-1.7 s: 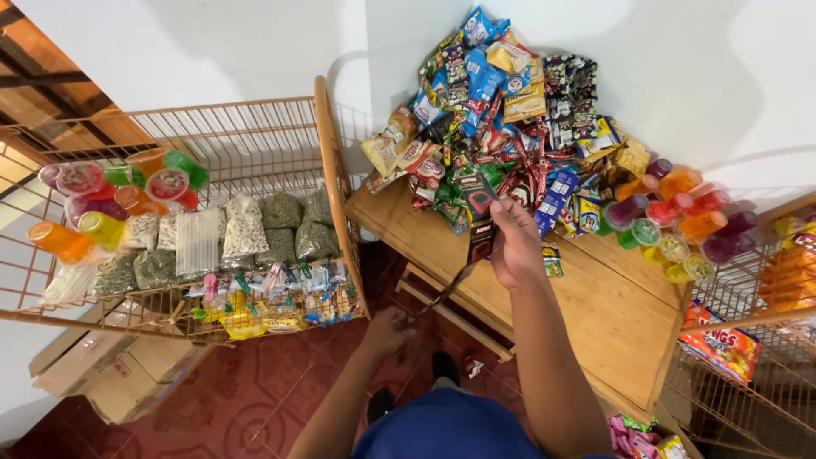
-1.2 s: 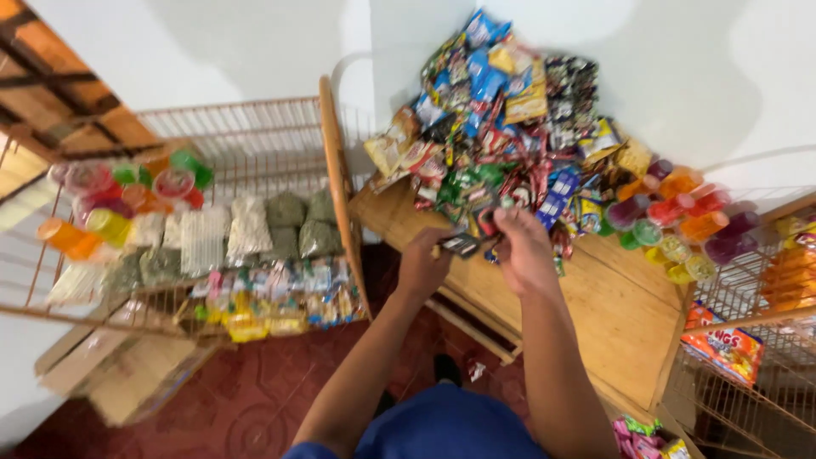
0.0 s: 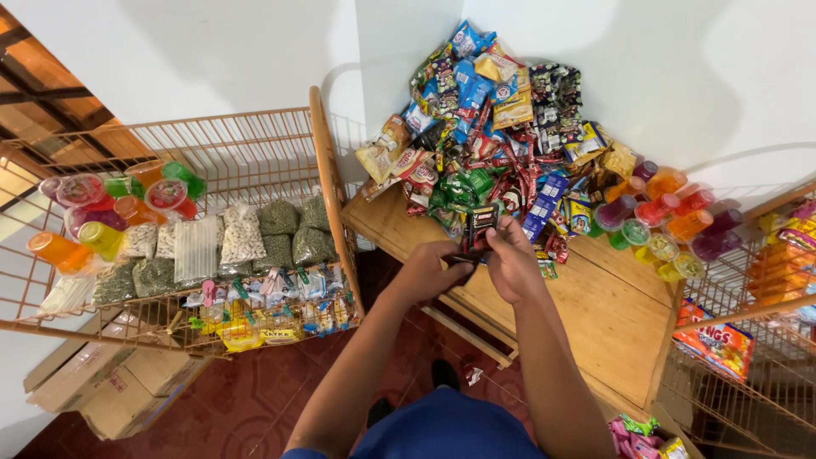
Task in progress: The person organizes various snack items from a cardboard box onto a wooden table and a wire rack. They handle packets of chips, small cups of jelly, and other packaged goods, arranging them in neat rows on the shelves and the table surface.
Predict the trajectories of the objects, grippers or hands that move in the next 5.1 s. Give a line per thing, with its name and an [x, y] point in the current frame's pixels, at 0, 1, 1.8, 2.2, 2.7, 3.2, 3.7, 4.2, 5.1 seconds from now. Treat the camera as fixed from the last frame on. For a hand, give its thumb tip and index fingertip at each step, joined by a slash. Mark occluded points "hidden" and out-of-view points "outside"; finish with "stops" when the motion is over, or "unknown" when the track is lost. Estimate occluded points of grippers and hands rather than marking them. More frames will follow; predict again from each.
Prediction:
strip of dark sachets: [474, 237] [453, 243] [458, 256] [444, 267] [453, 252] [454, 259] [453, 274] [453, 261] [444, 257]
left hand: [469, 269]/[467, 264] [443, 242]/[442, 215] [434, 266]/[429, 260] [431, 258]/[429, 247] [446, 256]/[444, 250] [453, 280]/[437, 254] [417, 284]/[419, 274] [445, 275]/[434, 254] [423, 253]/[419, 244]
right hand: [488, 230]/[490, 225] [461, 251]/[457, 248] [473, 244]/[462, 239] [461, 257]/[451, 251] [463, 253]/[460, 242] [473, 242]/[462, 240] [469, 254]/[460, 259] [471, 249]/[461, 252] [449, 248]/[444, 251]

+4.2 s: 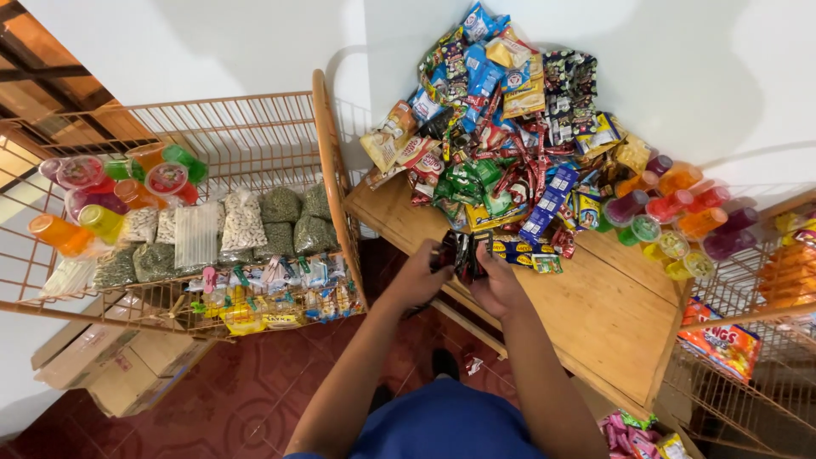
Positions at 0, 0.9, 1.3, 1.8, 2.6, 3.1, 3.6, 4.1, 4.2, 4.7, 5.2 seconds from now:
strip of dark sachets: [462, 256] [454, 242] [461, 229] [478, 204] [449, 228] [378, 259] [162, 312] [168, 198] [193, 170] [200, 134] [153, 135]
orange jelly cup: [133, 194] [133, 194] [133, 194] [133, 194] [133, 194] [133, 194] [133, 194] [133, 194] [133, 194] [133, 194] [175, 198]
red jelly cup: [171, 182] [171, 182] [171, 182] [171, 182] [171, 182] [171, 182] [171, 182] [171, 182] [171, 182] [171, 182] [221, 186]
left hand: [452, 271]/[442, 249] [430, 247]/[427, 238] [441, 243]/[448, 232] [445, 227]/[446, 205] [414, 246]/[404, 243] [364, 287]/[359, 277] [240, 300]/[232, 279] [240, 221]/[226, 201] [244, 211]/[225, 190] [168, 189]/[170, 181] [139, 198]/[135, 174]
right hand: [480, 245]/[470, 248] [458, 243]/[453, 245] [465, 230]/[463, 219] [470, 206]/[464, 197] [448, 229]/[428, 221] [396, 249]/[386, 243] [262, 289]/[268, 263] [259, 219]/[273, 193] [259, 192]/[288, 167] [257, 167]/[300, 125] [155, 198]/[184, 158]

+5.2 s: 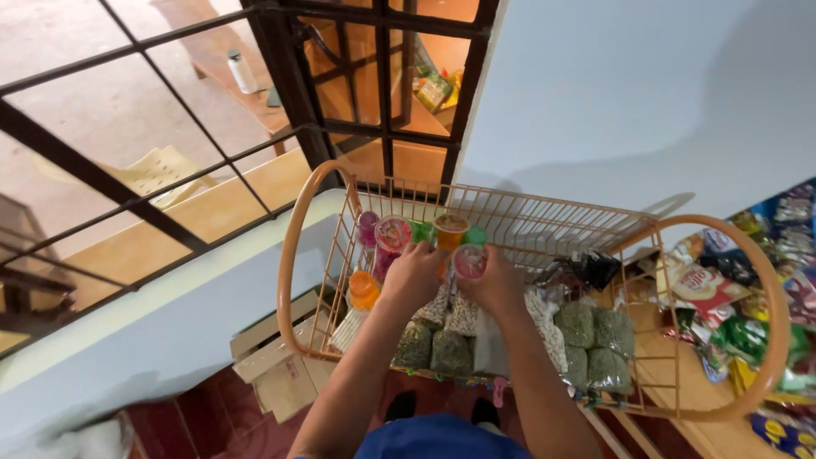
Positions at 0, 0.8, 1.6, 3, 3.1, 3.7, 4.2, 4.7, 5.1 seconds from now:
orange jelly cup: [431, 265] [438, 251] [439, 280] outside outside outside outside outside outside
red jelly cup: [469, 264] [482, 269] [483, 303] outside outside outside outside outside outside
left hand: [439, 277]/[445, 252] [428, 286]/[418, 252] [460, 313]/[458, 280] outside outside outside outside outside outside
right hand: [452, 281]/[484, 245] [450, 283]/[460, 248] [448, 316]/[479, 286] outside outside outside outside outside outside

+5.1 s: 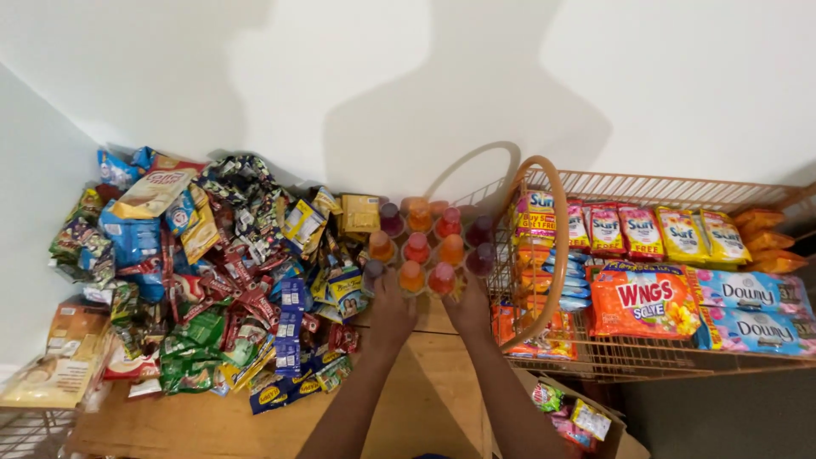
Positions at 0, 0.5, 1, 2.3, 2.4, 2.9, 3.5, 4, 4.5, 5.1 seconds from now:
orange jelly cup: [411, 277] [409, 294] stops
red jelly cup: [442, 278] [441, 297] stops
left hand: [410, 298]/[395, 270] [368, 342]/[349, 328] [215, 451]/[191, 442] outside outside outside outside outside outside outside
right hand: [441, 293]/[458, 273] [391, 326]/[396, 315] [237, 419]/[246, 409] outside outside outside outside outside outside outside

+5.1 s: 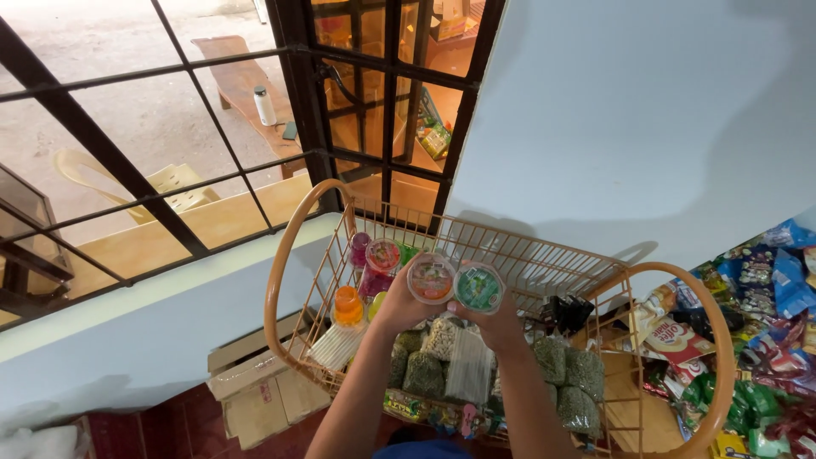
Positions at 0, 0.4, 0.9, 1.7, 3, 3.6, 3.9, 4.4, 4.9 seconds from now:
orange jelly cup: [432, 279] [445, 287] [525, 350] outside outside outside outside outside outside
green jelly cup: [479, 288] [495, 295] [574, 365] outside outside outside stops
left hand: [452, 304]/[439, 257] [469, 315]/[460, 271] [561, 394]/[550, 339] outside outside outside outside outside outside
right hand: [451, 304]/[464, 267] [466, 315]/[481, 276] [557, 395]/[575, 350] outside outside outside outside outside outside

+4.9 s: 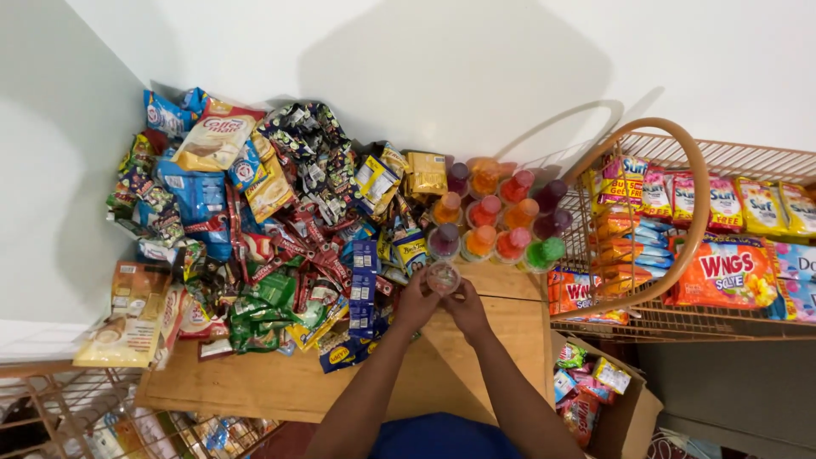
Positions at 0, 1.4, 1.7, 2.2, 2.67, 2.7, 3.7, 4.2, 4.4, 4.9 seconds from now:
orange jelly cup: [441, 279] [444, 342] [444, 342] [444, 342] hidden hidden hidden hidden hidden hidden
left hand: [444, 287]/[432, 265] outside outside outside outside outside outside outside outside outside
right hand: [442, 293]/[448, 278] outside/[355, 457] outside outside outside outside outside outside outside outside

